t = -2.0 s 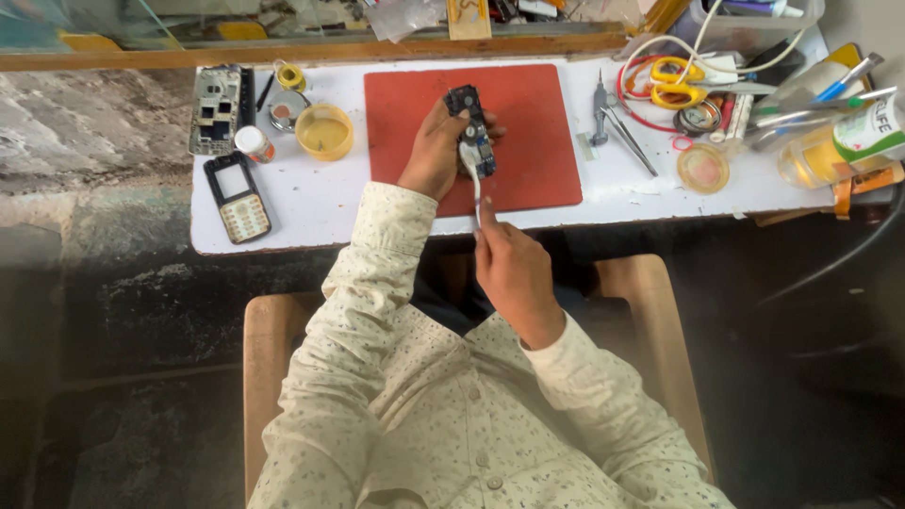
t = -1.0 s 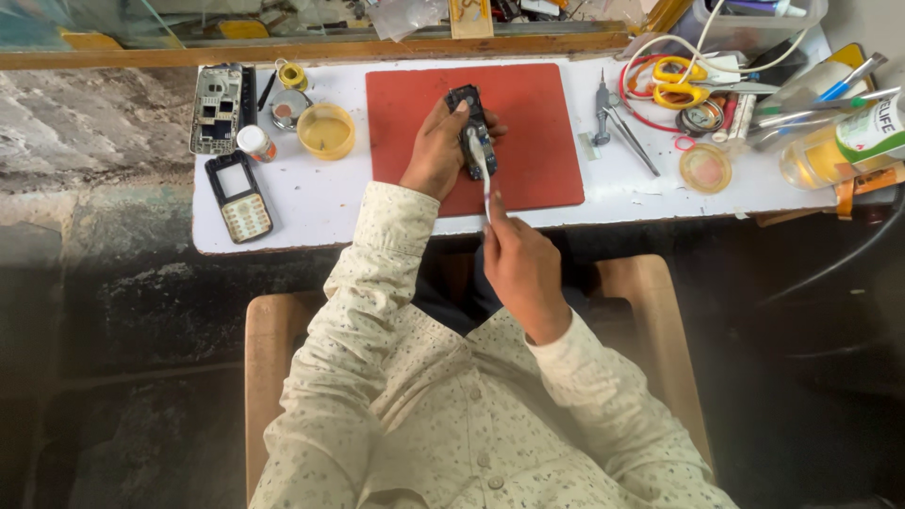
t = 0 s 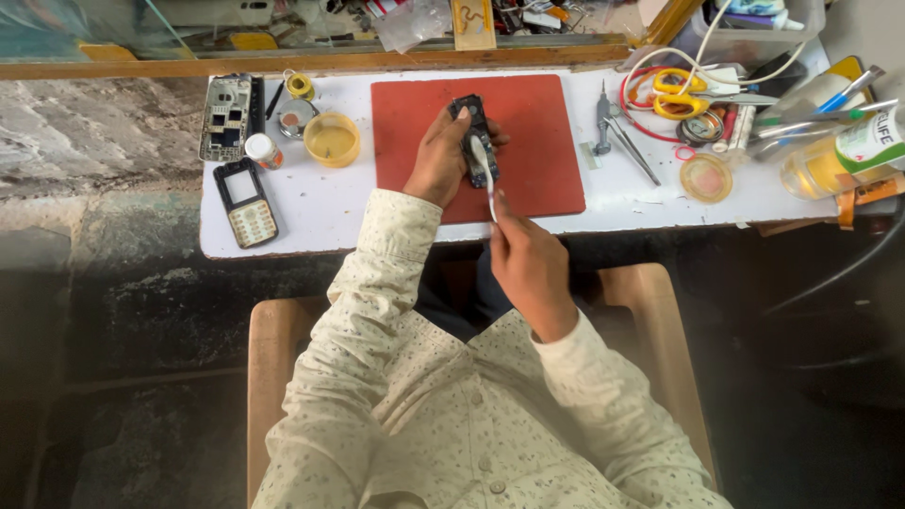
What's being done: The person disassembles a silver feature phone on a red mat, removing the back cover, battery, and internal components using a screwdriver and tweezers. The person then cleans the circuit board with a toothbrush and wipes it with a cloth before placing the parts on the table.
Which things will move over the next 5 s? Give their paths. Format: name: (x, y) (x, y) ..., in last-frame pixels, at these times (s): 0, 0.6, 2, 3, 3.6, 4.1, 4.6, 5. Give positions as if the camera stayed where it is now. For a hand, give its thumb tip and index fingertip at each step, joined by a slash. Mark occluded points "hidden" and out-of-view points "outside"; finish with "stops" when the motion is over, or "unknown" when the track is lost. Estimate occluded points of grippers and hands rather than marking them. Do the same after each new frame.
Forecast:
white and purple toothbrush: (491, 194) (503, 200) (498, 182) (494, 183) (500, 188) (498, 180) (506, 182) (514, 197)
right hand: (491, 223)/(494, 192) (507, 226)/(509, 196) (499, 211)/(503, 180) (498, 213)/(499, 180) (501, 219)/(505, 184) (499, 208)/(504, 176) (507, 208)/(513, 178) (517, 224)/(521, 195)

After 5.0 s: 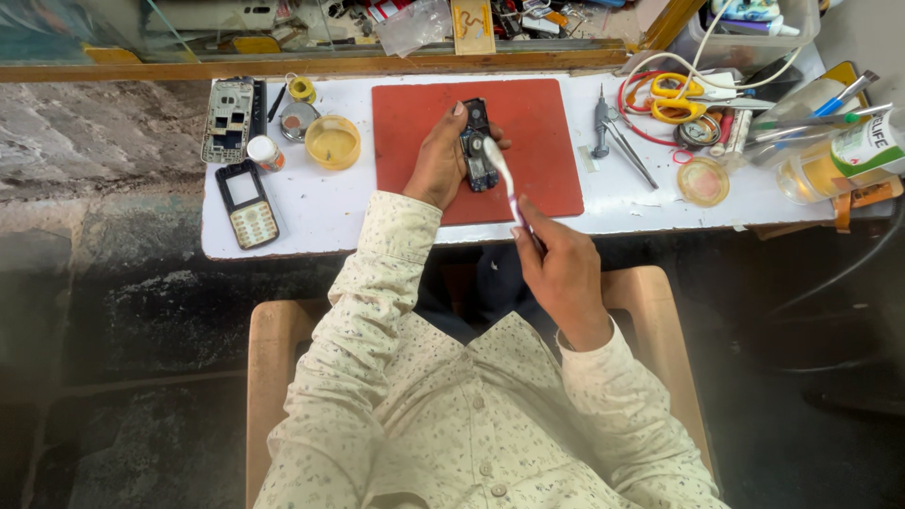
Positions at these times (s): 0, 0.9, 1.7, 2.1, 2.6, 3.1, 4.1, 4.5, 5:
phone circuit board: (477, 144) (478, 154) (328, 126) (339, 182) stops
white and purple toothbrush: (513, 199) (535, 243) (553, 208) (534, 228) (480, 152) (497, 202) (485, 306) (509, 196) (471, 159)
left hand: (456, 107)/(480, 113) (474, 137)/(497, 116) (292, 100)/(304, 70) (311, 162)/(324, 136) stops
right hand: (516, 227)/(521, 197) (554, 266)/(545, 244) (560, 240)/(558, 208) (536, 258)/(535, 249) (489, 182)/(482, 155) (507, 229)/(504, 205) (539, 315)/(530, 295) (523, 222)/(526, 216) (495, 193)/(480, 160)

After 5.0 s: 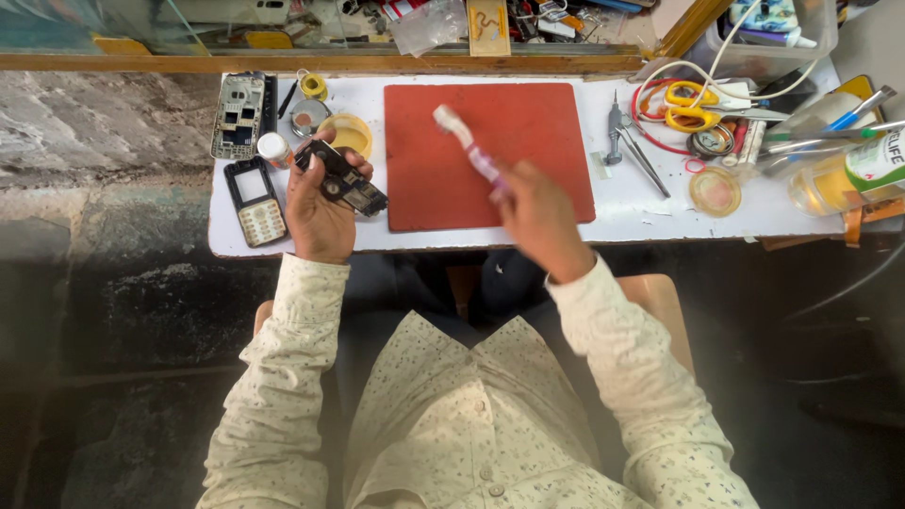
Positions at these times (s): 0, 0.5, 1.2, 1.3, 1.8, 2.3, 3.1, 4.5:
phone circuit board: (342, 178) (337, 187) (351, 188) (382, 181) (512, 170) (527, 161) (523, 163) (513, 169)
white and purple toothbrush: (481, 161) (725, 167) (737, 114) stops
left hand: (312, 159)/(327, 134) (307, 159)/(324, 137) (327, 159)/(339, 136) (363, 153)/(380, 132) (520, 130)/(547, 134) (512, 173)/(520, 145) (520, 171)/(503, 152) (514, 178)/(502, 138)
right hand: (502, 194)/(487, 161) (711, 174)/(721, 156) (694, 138)/(720, 107) (634, 160)/(651, 128) (526, 185)/(525, 149) (544, 166)/(535, 139) (541, 169)/(540, 138) (533, 167)/(535, 129)

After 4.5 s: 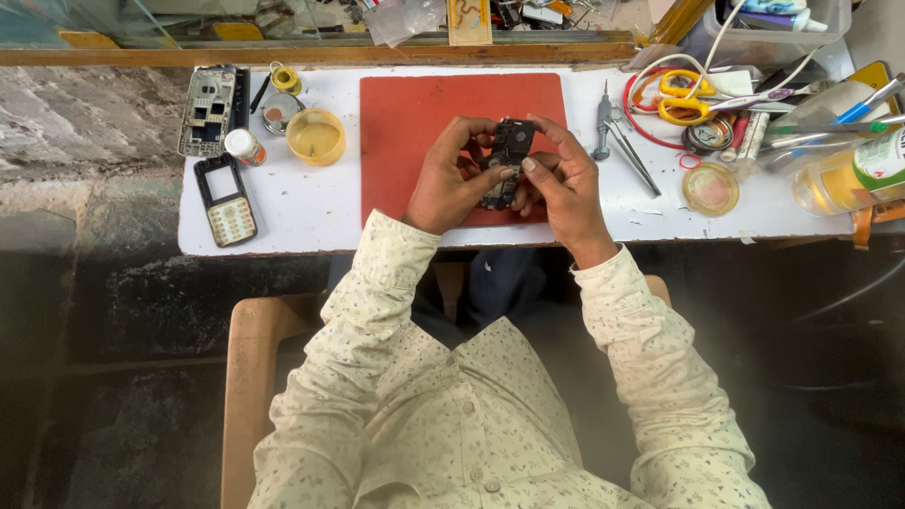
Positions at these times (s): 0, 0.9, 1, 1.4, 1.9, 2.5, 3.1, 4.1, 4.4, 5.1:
phone circuit board: (506, 163) (513, 142) (524, 150) (509, 157) (503, 147) (511, 146) (504, 155) (505, 157) (501, 156) (496, 162)
left hand: (507, 172)/(495, 130) (486, 148)/(476, 124) (484, 145)/(477, 131) (484, 144)/(473, 117) (481, 142)/(462, 103) (496, 152)/(494, 139) (481, 139)/(472, 136) (497, 153)/(484, 147) (492, 148)/(478, 145) (482, 145)/(471, 142)
right hand: (527, 161)/(530, 120) (524, 163)/(531, 158) (530, 162)/(542, 159) (504, 181)/(515, 169) (499, 180)/(512, 155) (514, 172)/(525, 149) (506, 179)/(514, 153) (506, 178)/(521, 144) (500, 181)/(513, 149) (497, 182)/(506, 156)

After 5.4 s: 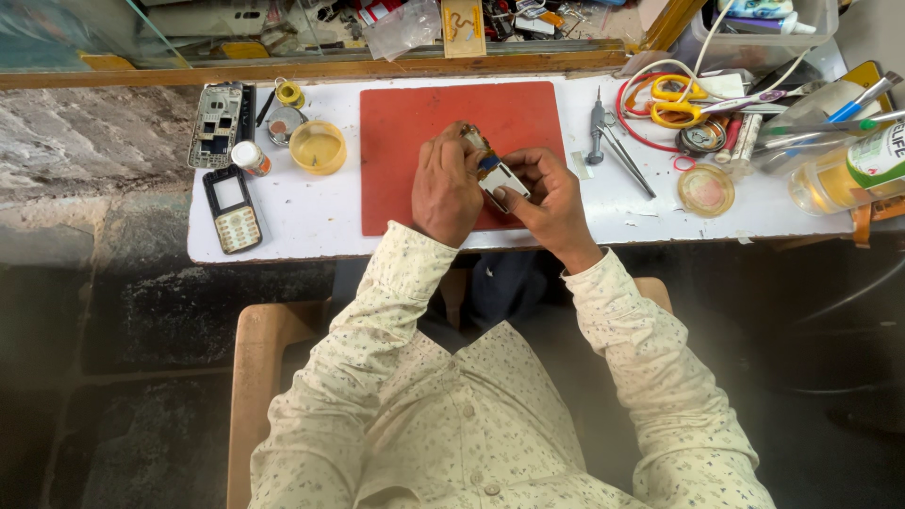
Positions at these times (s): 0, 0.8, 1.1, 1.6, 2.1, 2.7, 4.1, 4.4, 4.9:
phone circuit board: (495, 170) (512, 176) (506, 176) (501, 183) (496, 189) (504, 183) stops
keypad dome sticker sheet: (475, 143) (503, 146) (497, 147) (494, 151) (486, 153) (501, 152) (493, 151) (491, 152) (501, 150)
left hand: (476, 152)/(467, 149) (506, 176)/(500, 157) (504, 168)/(493, 158) (494, 163)/(487, 154) (479, 158)/(477, 154) (503, 173)/(492, 152) (491, 161)/(484, 158) (486, 155)/(478, 161) (493, 158)/(484, 156)
right hand: (497, 191)/(506, 164) (520, 170)/(513, 170) (519, 171)/(511, 170) (507, 178)/(508, 180) (503, 183)/(503, 186) (506, 175)/(509, 180) (503, 179)/(513, 187) (502, 181)/(512, 188) (508, 177)/(515, 181)

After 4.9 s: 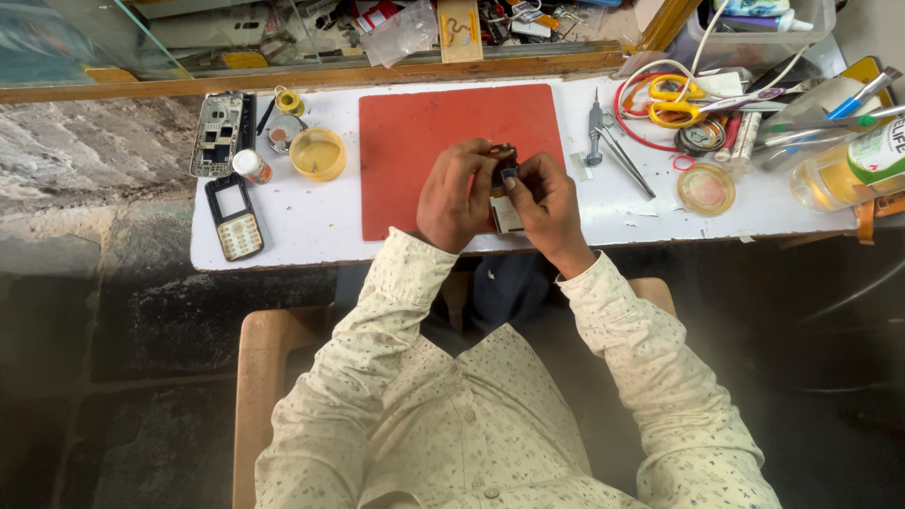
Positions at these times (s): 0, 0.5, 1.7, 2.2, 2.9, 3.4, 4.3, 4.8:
phone circuit board: (505, 189) (514, 194) (504, 203) (506, 203) (504, 202) (526, 198) stops
phone front cover with keypad: (233, 218) (233, 218) (233, 218) (233, 218) (233, 218) (233, 218) (283, 198) (294, 183)
keypad dome sticker sheet: (501, 153) (511, 160) (494, 166) (491, 166) (484, 160) (447, 129) (318, 186) (299, 183)
left hand: (493, 161)/(484, 159) (516, 190)/(504, 164) (491, 162)/(482, 169) (485, 160)/(477, 168) (476, 154)/(471, 161) (444, 139)/(434, 140) (313, 195)/(310, 193) (297, 179)/(295, 179)
right hand: (508, 179)/(516, 184) (514, 174)/(519, 169) (503, 181)/(513, 182) (502, 180)/(512, 183) (502, 180)/(514, 184) (526, 174)/(535, 171) stops

